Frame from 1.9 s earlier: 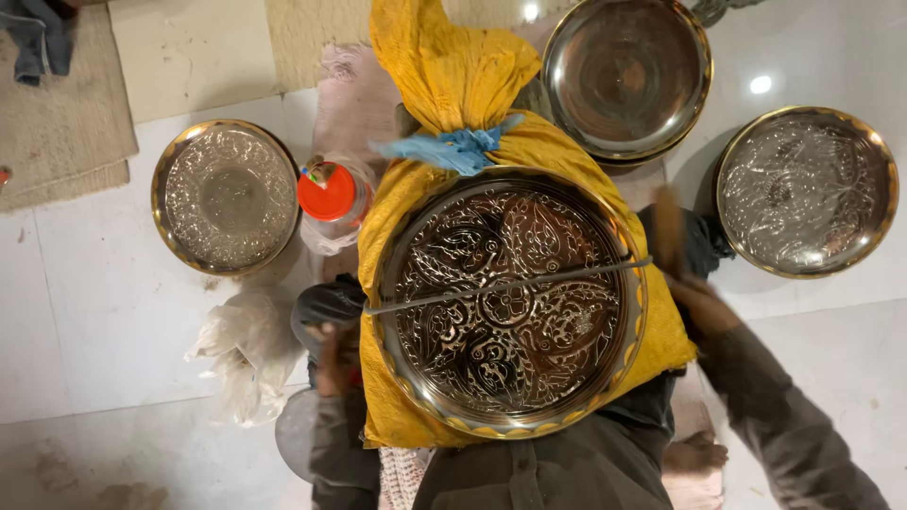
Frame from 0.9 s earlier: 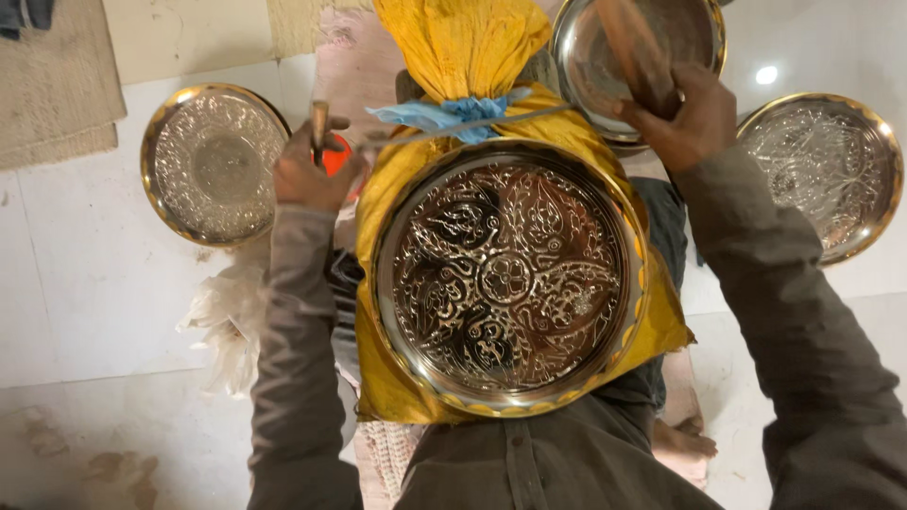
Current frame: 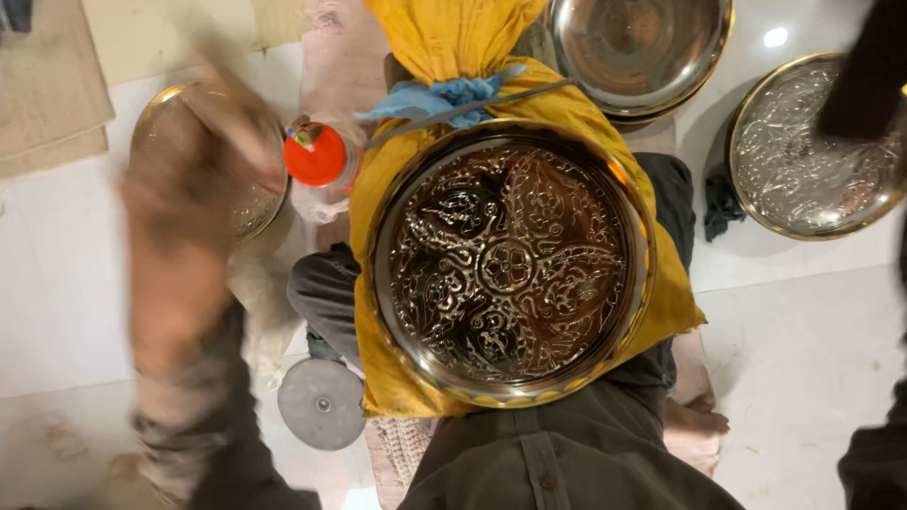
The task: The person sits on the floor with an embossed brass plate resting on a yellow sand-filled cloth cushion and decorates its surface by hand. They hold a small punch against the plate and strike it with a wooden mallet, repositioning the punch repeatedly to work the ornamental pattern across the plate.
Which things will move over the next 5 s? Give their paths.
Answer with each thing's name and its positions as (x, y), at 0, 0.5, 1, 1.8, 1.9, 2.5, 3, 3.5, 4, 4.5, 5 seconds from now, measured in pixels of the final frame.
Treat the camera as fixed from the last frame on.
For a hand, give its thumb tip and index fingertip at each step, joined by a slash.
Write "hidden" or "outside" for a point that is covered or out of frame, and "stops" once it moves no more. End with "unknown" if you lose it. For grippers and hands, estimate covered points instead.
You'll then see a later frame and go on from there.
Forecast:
wooden mallet stick: (867, 71) (674, 215) (686, 155) (629, 231) (618, 235) (616, 243) (609, 198) (610, 203) (599, 222) (638, 207) (613, 212)
small punch: (227, 78) (426, 218) (446, 245) (483, 226) (505, 240) (535, 244) (536, 243) (536, 249) stops
left hand: (261, 175)/(256, 160) (445, 249)/(435, 241) (463, 276)/(455, 260) (497, 274)/(498, 231) (506, 281)/(513, 239) (519, 282)/(533, 231) (521, 281)/(532, 237) (520, 280)/(538, 232) (516, 281)/(548, 232) stops
right hand: (730, 73)/(729, 53) (652, 282)/(662, 255) (646, 238)/(663, 219) (666, 298)/(672, 222) (666, 297)/(668, 224) (679, 295)/(671, 229) (650, 273)/(650, 201) (649, 273)/(647, 203) (647, 279)/(654, 213) (647, 283)/(655, 213) (648, 287)/(652, 222)

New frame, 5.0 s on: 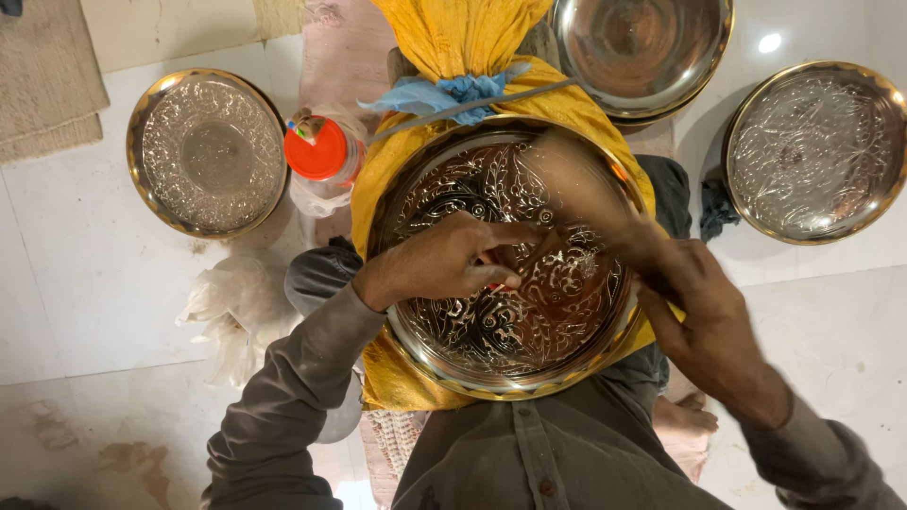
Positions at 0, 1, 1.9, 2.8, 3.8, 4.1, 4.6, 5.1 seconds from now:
wooden mallet stick: (612, 213) (665, 134) (636, 223) (569, 257) (577, 260) (582, 265) (601, 248) (633, 246)
small punch: (537, 252) (481, 251) (547, 293) (534, 293) (542, 300) (544, 300) (551, 299) (553, 304)
left hand: (514, 286)/(545, 233) (486, 285)/(489, 220) (542, 334)/(550, 278) (538, 327)/(528, 272) (538, 335)/(540, 282) (540, 337)/(544, 282) (540, 337)/(555, 279) (540, 341)/(559, 281)
right hand: (644, 287)/(651, 223) (643, 222)/(678, 211) (652, 310)/(661, 247) (640, 298)/(612, 225) (652, 308)/(631, 240) (653, 314)/(645, 250) (660, 316)/(653, 259) (656, 328)/(656, 259)

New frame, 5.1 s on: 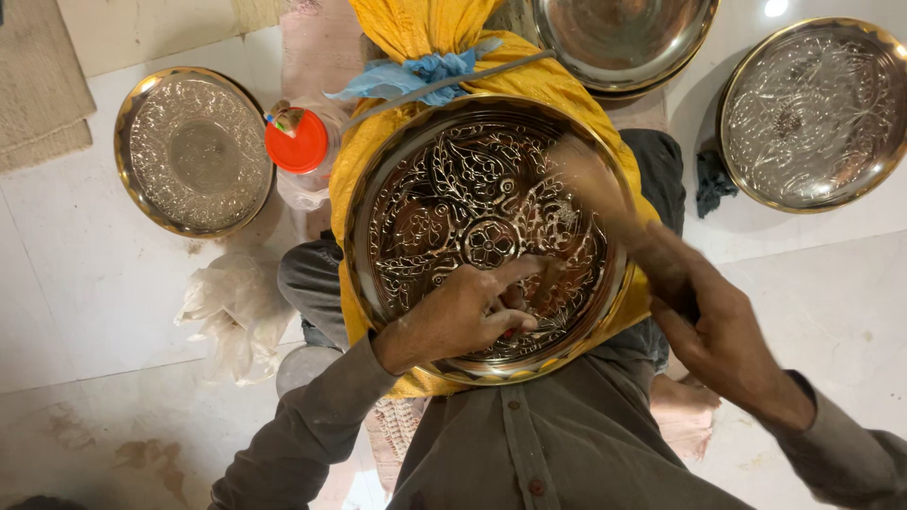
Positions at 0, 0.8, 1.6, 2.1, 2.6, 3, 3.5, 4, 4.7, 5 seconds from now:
wooden mallet stick: (626, 224) (613, 251) (614, 198) (626, 206) (662, 198) (627, 228) (667, 215) (636, 232) (631, 250) (594, 272)
small punch: (546, 286) (549, 289) (520, 279) (526, 281) (530, 284) (533, 284) (537, 287) (541, 287) (538, 291) (536, 296)
left hand: (534, 325)/(551, 264) (531, 327)/(556, 267) (518, 319)/(526, 257) (520, 320)/(527, 268) (521, 321)/(532, 261) (521, 322)/(538, 263) (519, 325)/(545, 268) (516, 330)/(545, 270) (516, 328)/(558, 269) (516, 331)/(561, 268)
right hand: (654, 306)/(650, 236) (656, 314)/(657, 279) (641, 291)/(639, 220) (643, 294)/(635, 225) (644, 298)/(645, 235) (642, 305)/(640, 240) (640, 311)/(644, 262) (648, 316)/(653, 272) stops

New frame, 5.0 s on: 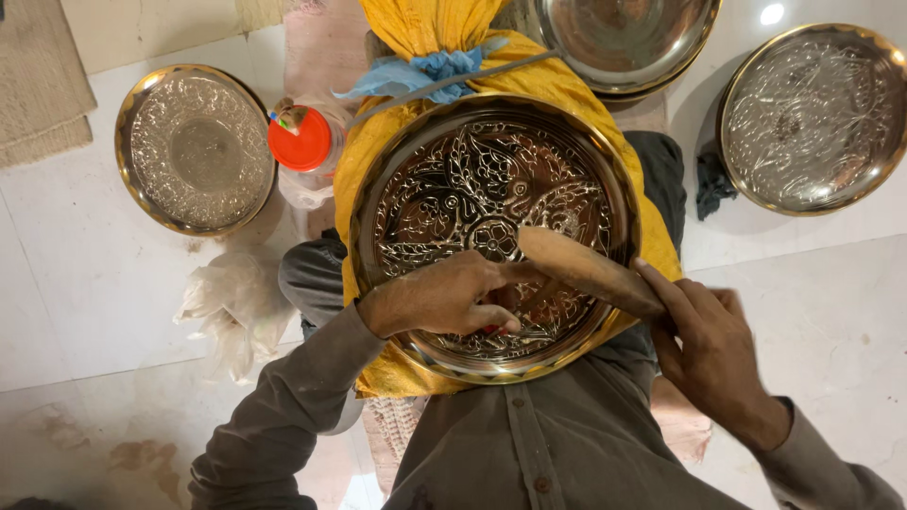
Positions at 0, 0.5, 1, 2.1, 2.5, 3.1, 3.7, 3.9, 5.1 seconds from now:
wooden mallet stick: (595, 273) (597, 251) (584, 210) (571, 242) (596, 216) (614, 217) (620, 223) (614, 237) (653, 250)
small punch: (539, 296) (517, 283) (513, 277) (519, 280) (522, 279) (515, 276) (520, 278) (523, 278) (534, 284)
left hand: (518, 330)/(563, 268) (511, 318)/(533, 260) (513, 320)/(515, 258) (513, 320)/(522, 260) (509, 317)/(529, 261) (510, 317)/(521, 258) (510, 315)/(522, 259) (511, 317)/(526, 261) (513, 325)/(545, 260)
right hand: (648, 324)/(652, 268) (640, 319)/(642, 248) (632, 299)/(626, 223) (635, 304)/(630, 239) (635, 302)/(625, 246) (639, 302)/(644, 243) (640, 307)/(630, 240) (648, 308)/(643, 245) (668, 320)/(675, 262)

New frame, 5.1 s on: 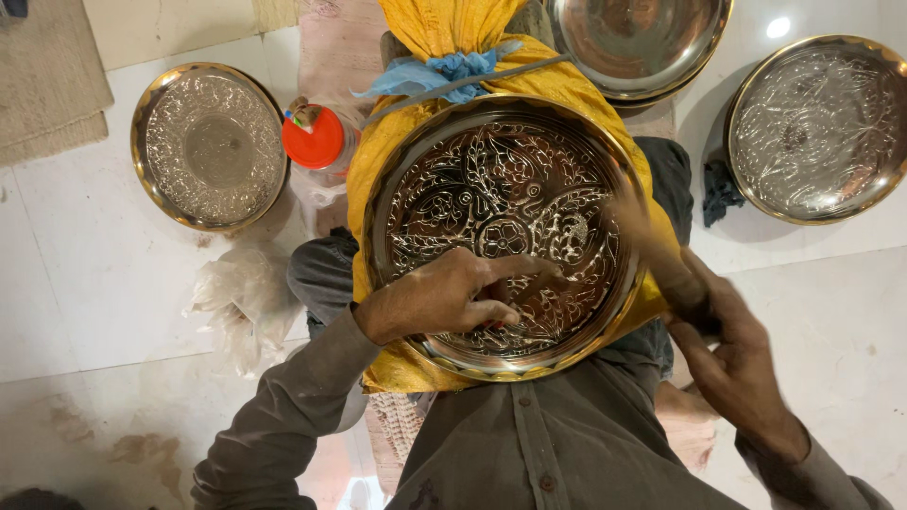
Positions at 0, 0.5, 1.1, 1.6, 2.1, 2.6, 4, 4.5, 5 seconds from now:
wooden mallet stick: (659, 255) (619, 268) (619, 240) (602, 254) (607, 253) (638, 242) (638, 241) (665, 232) (677, 237)
small punch: (540, 286) (539, 287) (516, 270) (516, 273) (516, 276) stops
left hand: (518, 326)/(552, 263) (514, 325)/(553, 266) (507, 311)/(519, 253) (510, 315)/(520, 257) (505, 315)/(522, 257) (501, 316)/(526, 255) (504, 312)/(529, 251) stops
right hand: (672, 325)/(680, 268) (668, 324)/(666, 265) (655, 308)/(653, 233) (661, 304)/(659, 248) (662, 307)/(659, 247) (663, 310)/(666, 249) (657, 313)/(657, 256) (660, 307)/(661, 245) (663, 308)/(667, 260)

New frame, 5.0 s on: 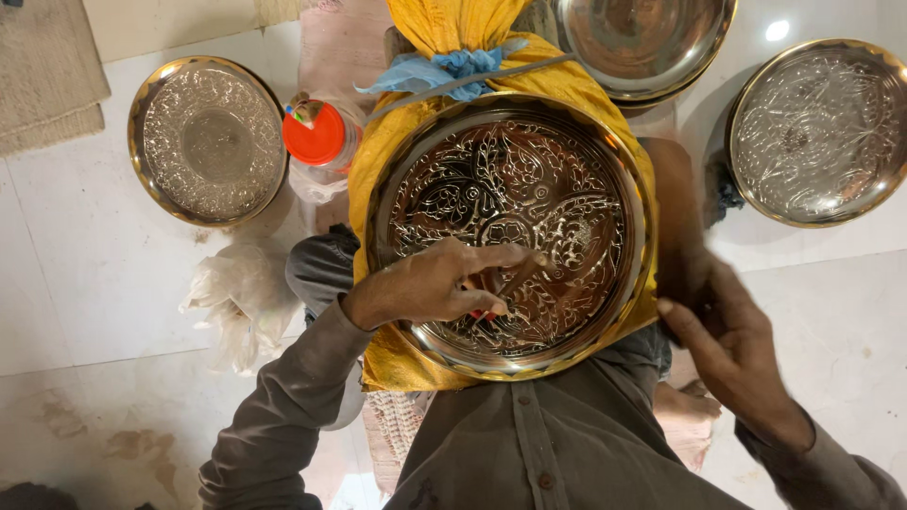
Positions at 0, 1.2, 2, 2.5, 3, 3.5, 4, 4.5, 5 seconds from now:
wooden mallet stick: (677, 238) (568, 255) (685, 202) (701, 100) (685, 141) (667, 114) (667, 185) (680, 205) (729, 238)
small punch: (523, 275) (396, 231) (412, 193) (467, 273) (471, 254) (533, 276) (625, 261) (625, 275) (624, 262)
left hand: (502, 311)/(534, 253) (434, 259)/(402, 200) (439, 225)/(414, 172) (488, 310)/(463, 259) (493, 290)/(474, 242) (547, 320)/(536, 273) (595, 294)/(619, 245) (595, 306)/(627, 260) (595, 298)/(631, 242)
right hand: (662, 309)/(666, 260) (645, 301)/(622, 242) (648, 271)/(664, 245) (641, 182)/(670, 161) (641, 216)/(669, 198) (628, 194)/(659, 176) (633, 253)/(640, 213) (663, 275)/(674, 245) (722, 302)/(737, 249)

